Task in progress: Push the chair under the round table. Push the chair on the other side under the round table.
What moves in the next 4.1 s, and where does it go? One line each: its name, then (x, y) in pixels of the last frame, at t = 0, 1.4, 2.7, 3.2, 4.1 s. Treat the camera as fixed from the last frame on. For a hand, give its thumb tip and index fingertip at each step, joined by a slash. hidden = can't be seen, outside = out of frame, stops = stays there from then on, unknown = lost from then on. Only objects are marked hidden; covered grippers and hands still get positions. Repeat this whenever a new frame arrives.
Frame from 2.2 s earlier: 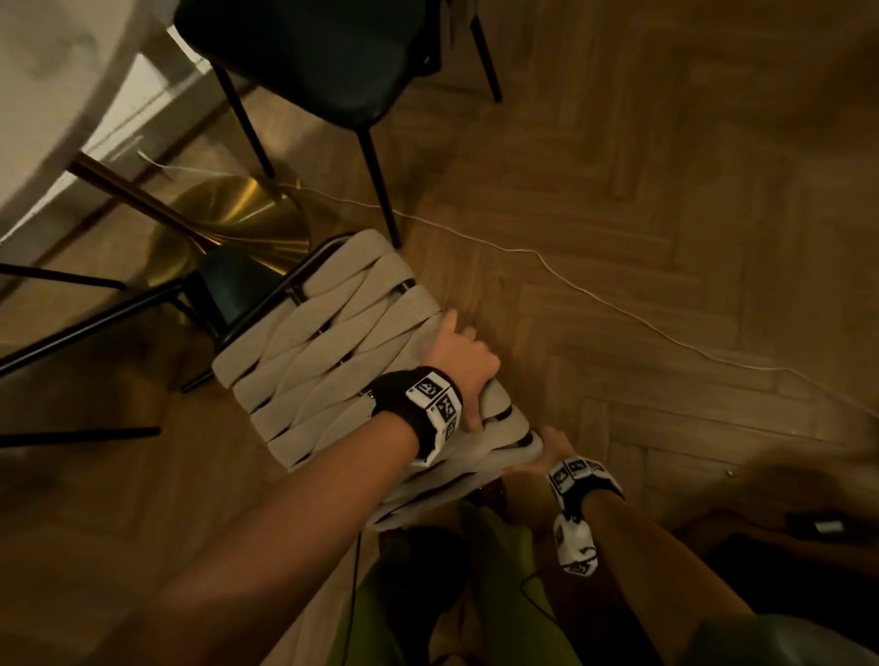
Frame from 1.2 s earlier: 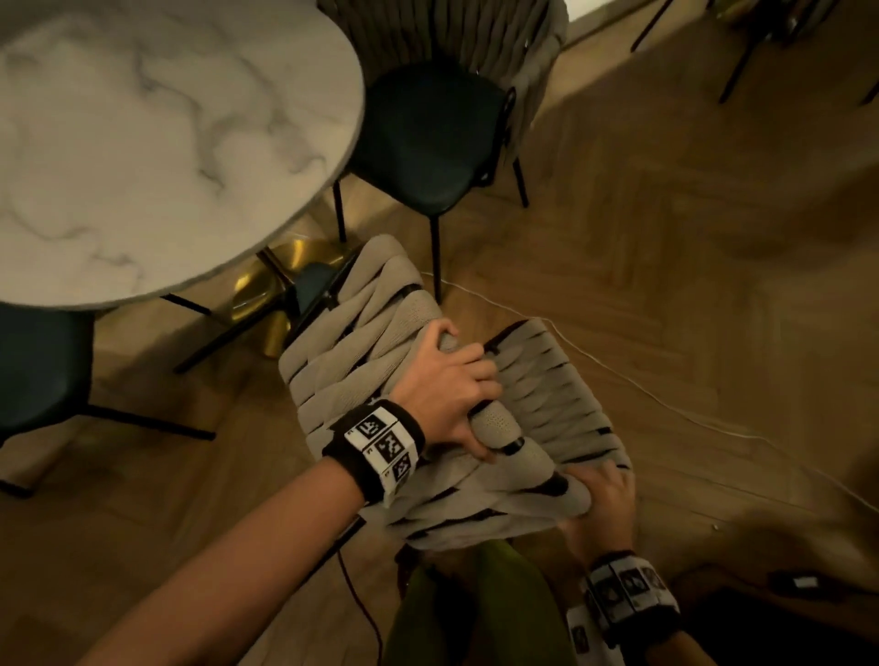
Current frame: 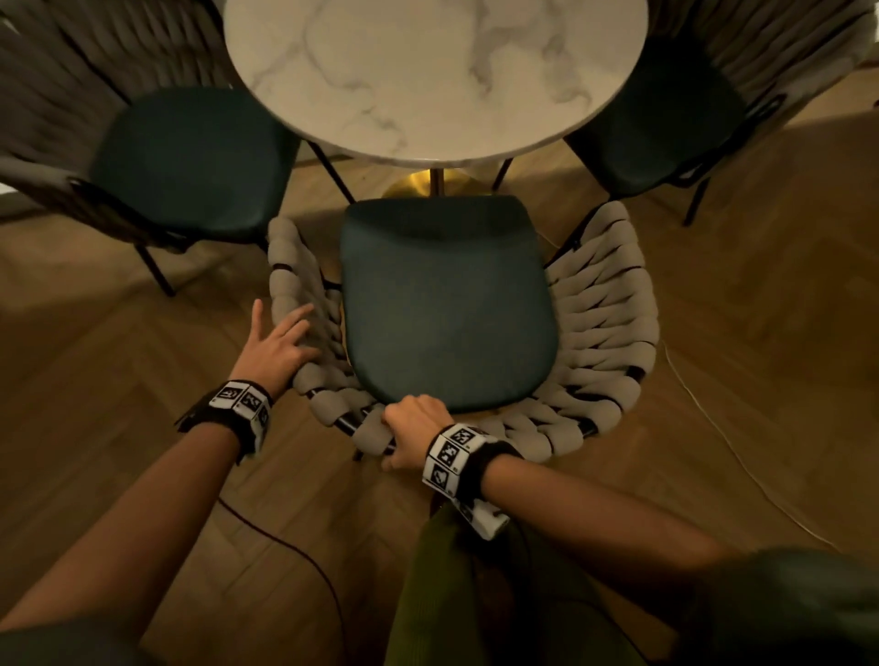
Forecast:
woven grey chair with teal seat: (453, 330) (456, 319) (482, 289) stops
left hand: (285, 377)/(306, 365) (306, 336)/(288, 334) (148, 341)/(131, 330) outside outside
right hand: (383, 459)/(393, 427) (604, 317)/(643, 275) (374, 236)/(371, 216) (60, 175)/(56, 159) (31, 171)/(37, 157)

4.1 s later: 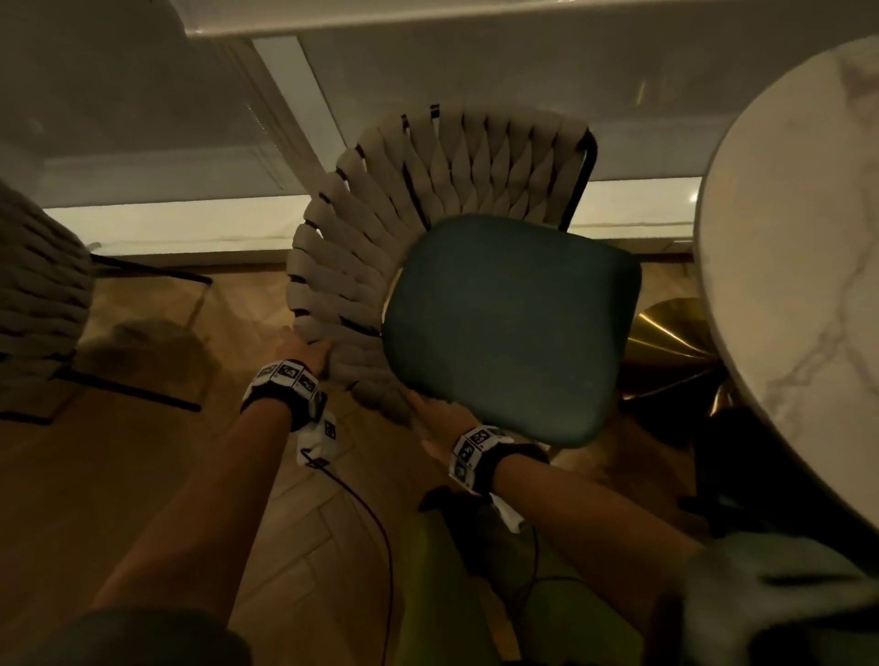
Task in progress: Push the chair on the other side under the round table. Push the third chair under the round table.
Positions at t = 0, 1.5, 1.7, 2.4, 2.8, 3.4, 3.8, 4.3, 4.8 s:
woven grey chair with teal seat: (467, 288) (498, 270) (498, 263) (503, 258) (508, 266) stops
left hand: (337, 335)/(308, 339) (395, 352)/(346, 323) (398, 334)/(344, 306) (382, 400)/(367, 367) (395, 561)/(403, 547) unknown
right hand: (408, 422)/(404, 388) (526, 431)/(499, 394) (525, 415)/(499, 380) (544, 465)/(532, 409) outside/(602, 635) unknown

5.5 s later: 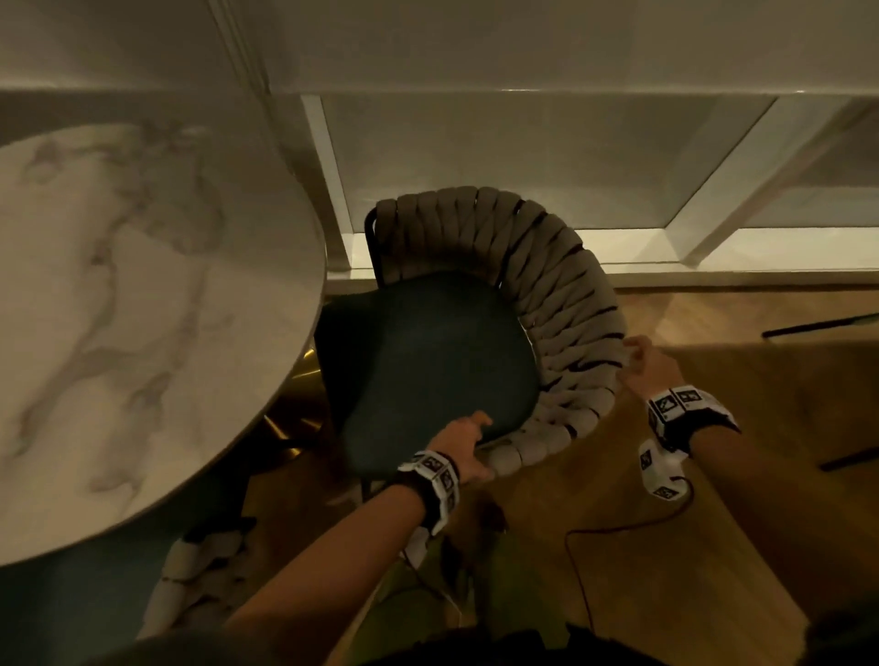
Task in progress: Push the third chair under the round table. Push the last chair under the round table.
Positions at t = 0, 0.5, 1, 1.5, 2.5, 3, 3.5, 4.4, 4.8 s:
woven grey chair with teal seat: (117, 584) (117, 584) (117, 584) (117, 584) (117, 584) (117, 584) (117, 584) (101, 623) (102, 621)
woven grey chair with teal seat: (467, 343) (478, 333) (465, 316) (454, 297) (233, 461) stops
left hand: (490, 480)/(486, 428) (497, 480)/(506, 452) (438, 459)/(459, 432) (415, 429)/(437, 408) (385, 526)/(382, 467) outside outside outside outside
right hand: (620, 376)/(628, 350) (596, 337)/(621, 317) (581, 349)/(603, 332) (565, 336)/(582, 326) (562, 400)/(570, 357) (292, 578)/(329, 531) outside/(169, 616) outside outside

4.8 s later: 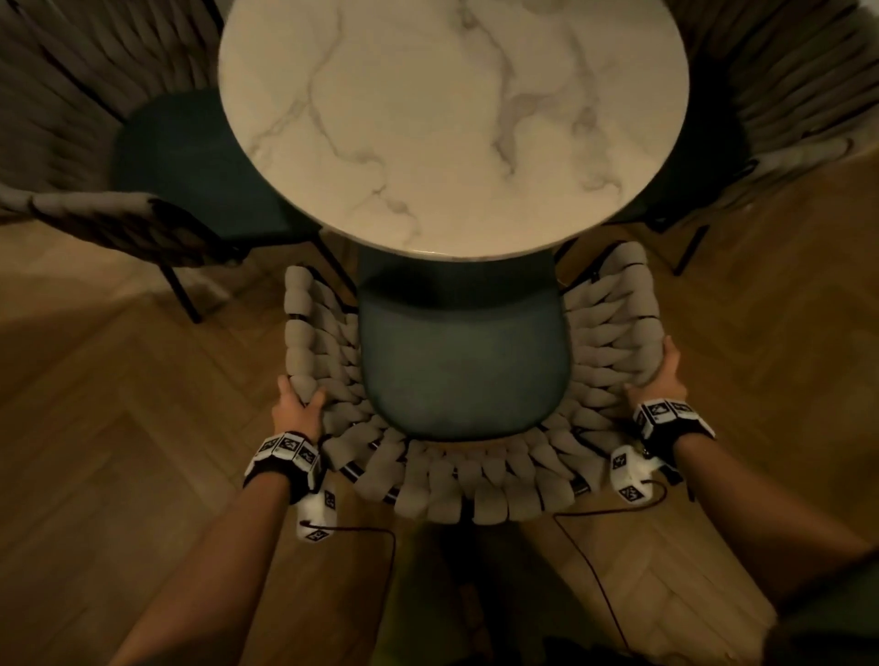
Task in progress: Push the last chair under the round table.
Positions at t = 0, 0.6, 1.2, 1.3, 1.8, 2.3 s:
left hand: (322, 391)/(287, 376) (330, 404)/(301, 392) (328, 388)/(290, 375) (326, 383)/(288, 370) (316, 385)/(283, 373) (321, 402)/(285, 383)
right hand: (628, 384)/(669, 337) (638, 401)/(677, 349) (635, 390)/(670, 340) (634, 384)/(668, 335) (626, 395)/(661, 346) (625, 399)/(663, 354)

